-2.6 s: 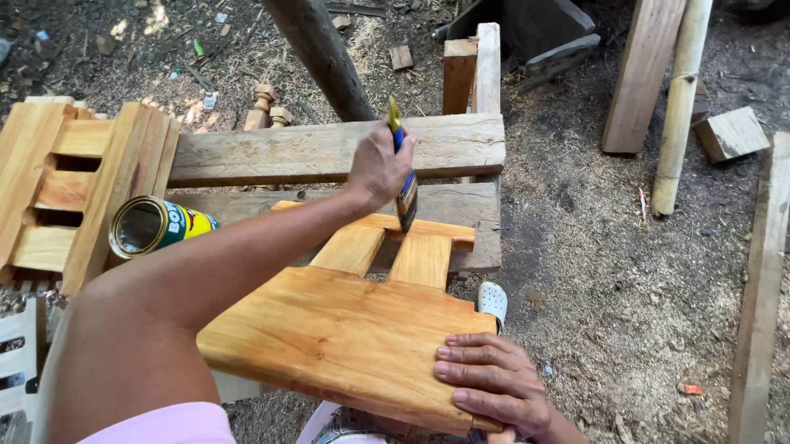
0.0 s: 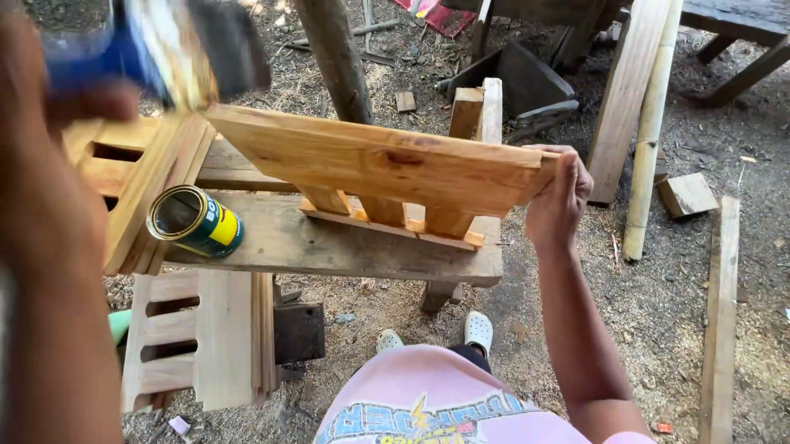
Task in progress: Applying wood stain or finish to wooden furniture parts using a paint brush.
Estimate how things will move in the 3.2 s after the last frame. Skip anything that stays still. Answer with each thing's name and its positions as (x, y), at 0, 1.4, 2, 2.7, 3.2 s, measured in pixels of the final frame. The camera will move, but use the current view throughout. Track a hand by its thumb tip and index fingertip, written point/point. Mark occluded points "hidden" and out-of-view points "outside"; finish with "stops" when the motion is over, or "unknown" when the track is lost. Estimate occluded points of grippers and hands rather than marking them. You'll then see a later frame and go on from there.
blue and yellow paint brush: hidden (304, 242) (366, 299) (417, 236) (376, 284)
varnished slatted wooden panel: (389, 175) (377, 178) (364, 176) (395, 155) (381, 153)
right hand: (574, 158)/(538, 157) (561, 168)/(549, 162) (554, 156)/(532, 162) (563, 136)/(527, 141) (539, 112)/(510, 125)

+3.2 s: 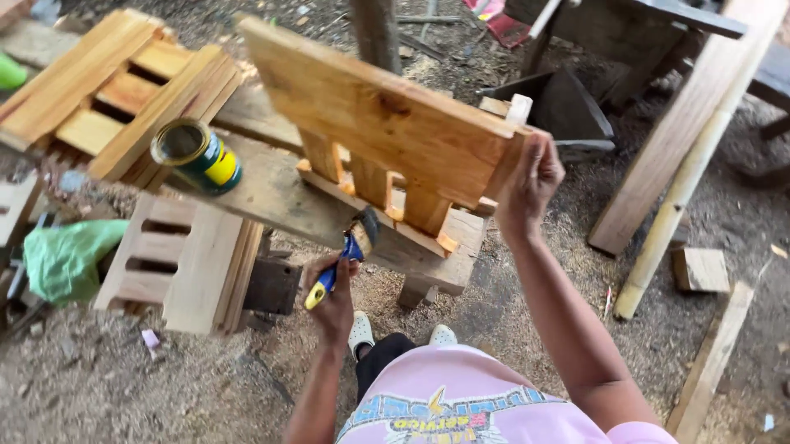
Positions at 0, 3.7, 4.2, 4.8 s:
blue and yellow paint brush: (346, 257) (127, 89) (120, 85) (113, 100)
varnished slatted wooden panel: (383, 136) hidden hidden (395, 153)
left hand: (348, 266)/(342, 261) (132, 85)/(122, 79) (130, 79)/(124, 79) (103, 84)/(99, 90)

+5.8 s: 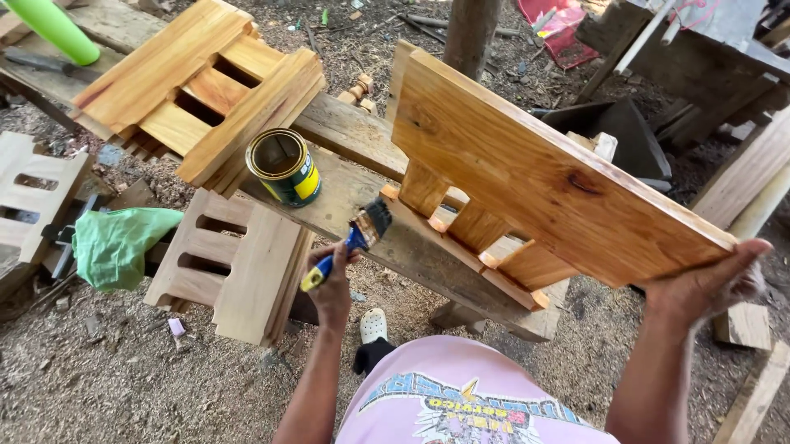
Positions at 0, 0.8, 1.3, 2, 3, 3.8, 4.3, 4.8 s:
blue and yellow paint brush: (349, 243) (355, 226) (374, 249) (335, 246) (486, 331) (522, 345) (502, 325) (429, 311)
varnished slatted wooden panel: (537, 195) (570, 165) (569, 165) (566, 160) (553, 142) (560, 155) (568, 159) (564, 161)
left hand: (341, 247)/(337, 246) (350, 237)/(347, 231) (385, 271)/(381, 274) (346, 264)/(343, 260) (495, 374)/(490, 356) (521, 362)/(527, 366) (505, 347)/(513, 347) (442, 329)/(439, 333)
right hand: (755, 251)/(747, 263) (775, 226)/(749, 179) (779, 223)/(745, 180) (780, 217)/(743, 177) (772, 183)/(738, 154) (787, 196)/(744, 161) outside/(739, 174) outside/(739, 178)

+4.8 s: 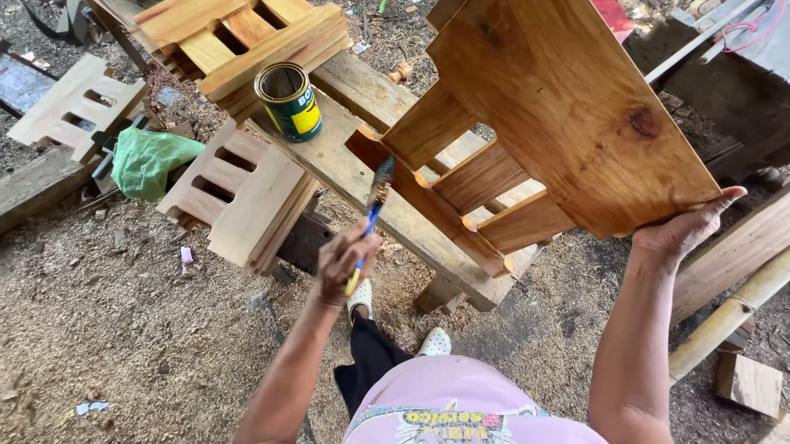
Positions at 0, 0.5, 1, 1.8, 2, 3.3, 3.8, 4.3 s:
blue and yellow paint brush: (372, 222) (429, 254) (318, 244) (317, 258) (324, 253) (357, 223) (322, 203) (317, 197)
varnished slatted wooden panel: (543, 136) (539, 133) (540, 131) (490, 137) (489, 136) hidden hidden (385, 43)
left hand: (381, 243)/(375, 241) (430, 276)/(432, 282) (322, 258)/(313, 258) (317, 266)/(314, 261) (319, 256)/(316, 254) (344, 230)/(351, 232) (306, 209)/(317, 209) (309, 208)/(323, 209)
right hand: (745, 199)/(706, 175) (744, 194)/(704, 178) (739, 202)/(716, 182) (681, 159)/(658, 186) (677, 160)/(655, 184) unknown

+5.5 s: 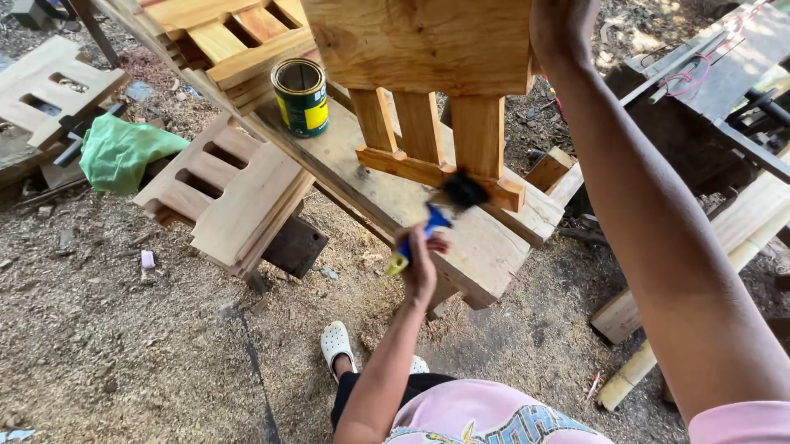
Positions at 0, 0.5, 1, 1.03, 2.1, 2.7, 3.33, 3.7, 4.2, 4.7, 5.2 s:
blue and yellow paint brush: (434, 222) (497, 253) (442, 243) (450, 240) (466, 261) (392, 225) (384, 187) (397, 201) (386, 244) (334, 140) (339, 139)
varnished slatted wooden panel: (426, 68) (434, 60) (436, 67) (439, 67) (453, 79) (468, 89) (472, 112) (481, 114) (478, 122) (485, 121) (471, 122)
left hand: (417, 227)/(427, 226) (477, 262)/(487, 259) (419, 250)/(435, 246) (426, 248)/(442, 245) (446, 271)/(454, 269) (381, 230)/(388, 231) (378, 182)/(386, 187) (388, 192)/(395, 200) (372, 237)/(378, 240) (326, 125)/(331, 136) (336, 130)/(339, 138)
right hand: (651, 27)/(653, 63) (652, 31)/(658, 66) outside outside outside/(589, 6) outside/(604, 28) (608, 35)/(597, 71) (604, 45)/(604, 84) (613, 59)/(598, 94) (637, 97)/(614, 126) (628, 108)/(614, 144)

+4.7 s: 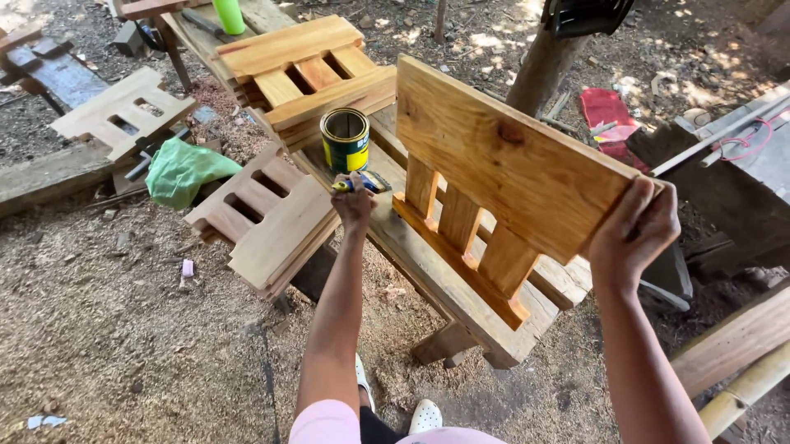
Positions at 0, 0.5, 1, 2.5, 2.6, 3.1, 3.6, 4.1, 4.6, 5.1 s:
blue and yellow paint brush: (360, 183) (365, 182) (398, 223) (499, 270) (498, 266) (472, 275) (482, 297) (517, 354) (497, 355) (406, 304)
varnished slatted wooden panel: (500, 185) (487, 183) (496, 182) (536, 205) (537, 204) (535, 201) (530, 201) (534, 207) (528, 209) (503, 182)
left hand: (354, 169)/(358, 179) (363, 174)/(365, 182) (384, 212)/(390, 220) (501, 277)/(501, 271) (499, 272)/(500, 265) (479, 272)/(479, 268) (486, 300)/(488, 300) (512, 349)/(511, 350) (496, 357)/(501, 364) (402, 305)/(404, 312)
right hand: (648, 180)/(627, 203) (641, 188)/(627, 220) (647, 201)/(627, 219) (672, 248)/(652, 246) (671, 250)/(653, 247) (669, 252)/(649, 249) (673, 249)/(651, 252) (678, 241)/(655, 247) (677, 234)/(654, 244) (660, 145)/(646, 169)

